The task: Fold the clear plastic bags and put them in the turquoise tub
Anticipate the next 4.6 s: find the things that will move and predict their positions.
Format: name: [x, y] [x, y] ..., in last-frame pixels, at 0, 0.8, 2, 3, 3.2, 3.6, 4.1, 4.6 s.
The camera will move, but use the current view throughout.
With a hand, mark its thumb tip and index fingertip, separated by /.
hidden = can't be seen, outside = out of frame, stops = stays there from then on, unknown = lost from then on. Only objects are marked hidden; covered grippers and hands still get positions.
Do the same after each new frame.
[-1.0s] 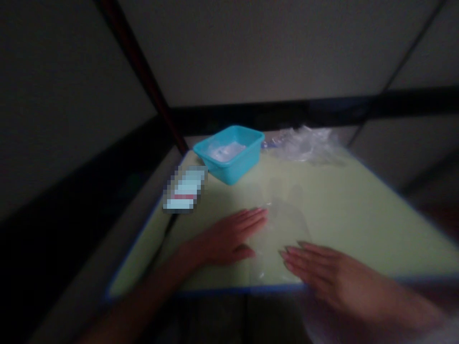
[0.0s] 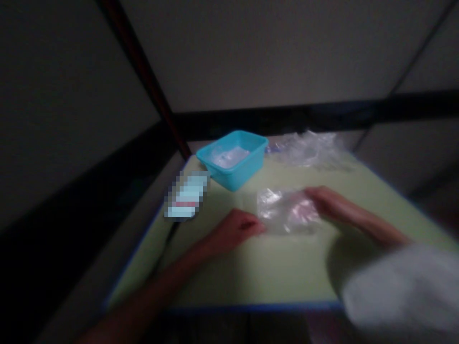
left hand: [263, 227]/[258, 240] [262, 215]/[259, 222] [261, 211]/[253, 192] [253, 238]/[265, 220] [254, 238]/[264, 224] [255, 238]/[263, 233] [249, 241]/[256, 241] [255, 241]/[263, 235]
right hand: [301, 191]/[296, 206] [304, 213]/[303, 198] [297, 208]/[297, 183] [317, 267]/[303, 233] [317, 268]/[303, 235] [318, 269]/[304, 237] [320, 269]/[305, 239] [319, 251]/[300, 244]

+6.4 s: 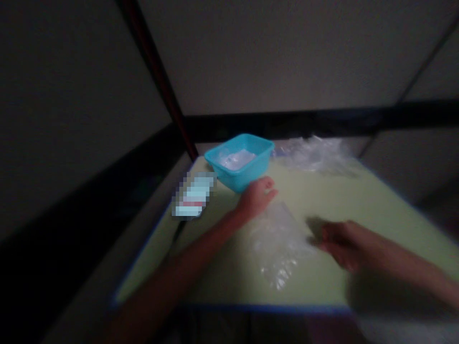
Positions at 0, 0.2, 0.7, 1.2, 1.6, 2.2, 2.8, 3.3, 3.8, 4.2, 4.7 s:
clear plastic bag: [278, 244] [277, 243] [277, 243] [277, 243] [277, 243] [278, 245] [280, 235] [279, 234] [277, 236] [279, 241] [273, 234]
left hand: [276, 192]/[276, 189] [275, 229]/[271, 206] [277, 249]/[266, 214] [259, 265]/[267, 240] [253, 243]/[259, 229] [251, 204]/[253, 204] [255, 212]/[249, 216] [256, 208]/[250, 213] [255, 209]/[256, 214] [256, 221]/[258, 226] [259, 218]/[255, 210]
right hand: [316, 247]/[327, 256] [303, 235]/[290, 209] [291, 249]/[277, 210] [332, 262]/[317, 263] [323, 246]/[311, 250] [283, 205]/[285, 206] [286, 200]/[291, 200] [289, 209]/[293, 201] [296, 213]/[295, 203] [298, 221]/[302, 223] [287, 209]/[294, 213]

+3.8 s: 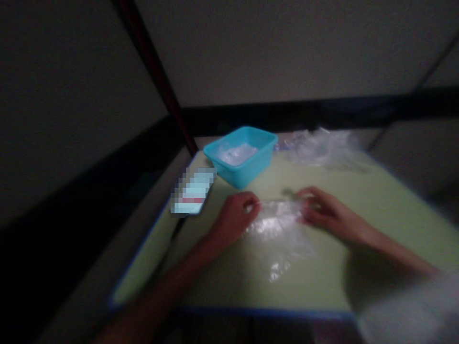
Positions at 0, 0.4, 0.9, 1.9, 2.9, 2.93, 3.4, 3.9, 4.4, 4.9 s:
clear plastic bag: [280, 235] [283, 240] [277, 232] [278, 248] [280, 244] stops
left hand: [258, 206]/[259, 211] [259, 219]/[260, 224] [261, 215]/[258, 207] [253, 228]/[256, 236] [302, 299]/[314, 251] [302, 300]/[314, 251] [303, 304]/[315, 257] stops
right hand: [302, 211]/[300, 200] [304, 219]/[308, 221] [292, 206]/[299, 211] [312, 247]/[295, 244] [326, 252]/[306, 246] [326, 253]/[305, 247] [328, 249]/[307, 245] [320, 243]/[306, 229] [321, 253]/[302, 234] [325, 259]/[307, 240]

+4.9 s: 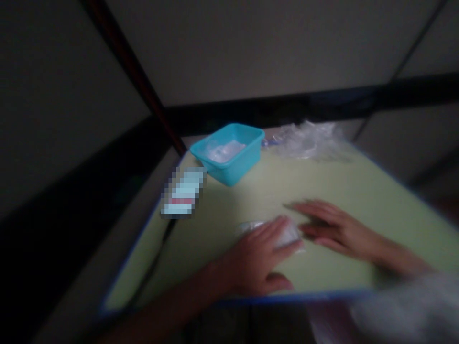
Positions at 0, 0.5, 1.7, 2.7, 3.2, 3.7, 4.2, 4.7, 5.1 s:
clear plastic bag: [273, 237] [273, 237] [273, 237] [273, 237] [273, 237] [273, 237] [266, 236] [261, 233] [257, 232]
right hand: [315, 246]/[298, 231] [314, 249]/[295, 231] [312, 249]/[293, 229] [292, 268]/[284, 219] [290, 268]/[281, 223] [292, 266]/[283, 224] [291, 230]/[280, 218] [297, 273]/[286, 270] [291, 259]/[292, 263]

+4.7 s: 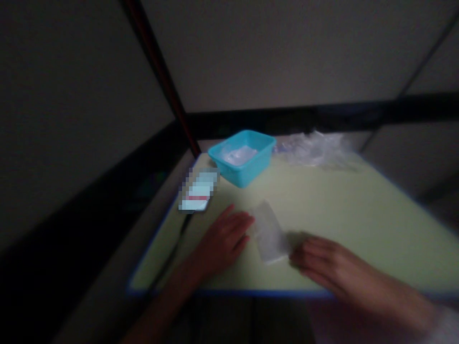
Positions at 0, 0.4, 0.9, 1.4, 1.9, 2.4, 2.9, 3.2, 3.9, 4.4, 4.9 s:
left hand: [246, 237]/[256, 224] [262, 264]/[270, 259] [275, 282]/[274, 258] [274, 273]/[274, 261] [272, 277]/[273, 258] [273, 276]/[274, 259] [269, 265]/[275, 258] [268, 266]/[274, 265] [260, 235]/[259, 240] [263, 229]/[255, 218] [252, 225]/[250, 217]
right hand: [302, 272]/[291, 269] [296, 259]/[298, 263] [297, 259]/[289, 257] [304, 265]/[292, 261] [312, 273]/[293, 260] [305, 280]/[291, 268] [300, 256]/[288, 253] [296, 253]/[284, 248] [276, 222]/[286, 228] [276, 231]/[266, 218] unknown

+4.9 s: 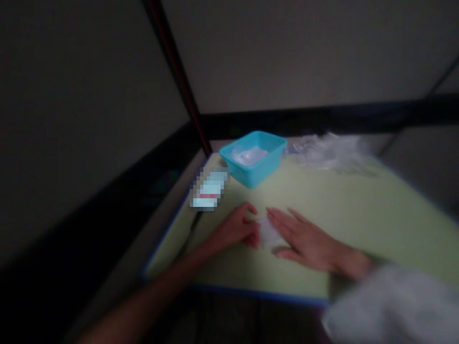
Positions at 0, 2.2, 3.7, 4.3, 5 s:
clear plastic bag: [270, 231] [268, 195] [317, 163] [317, 163] [322, 164]
turquoise plastic tub: [254, 158] [254, 158] [287, 189] [287, 195] [288, 195]
left hand: [260, 226]/[258, 217] [247, 186]/[252, 195] [241, 185]/[240, 171] [256, 183]/[256, 170] unknown

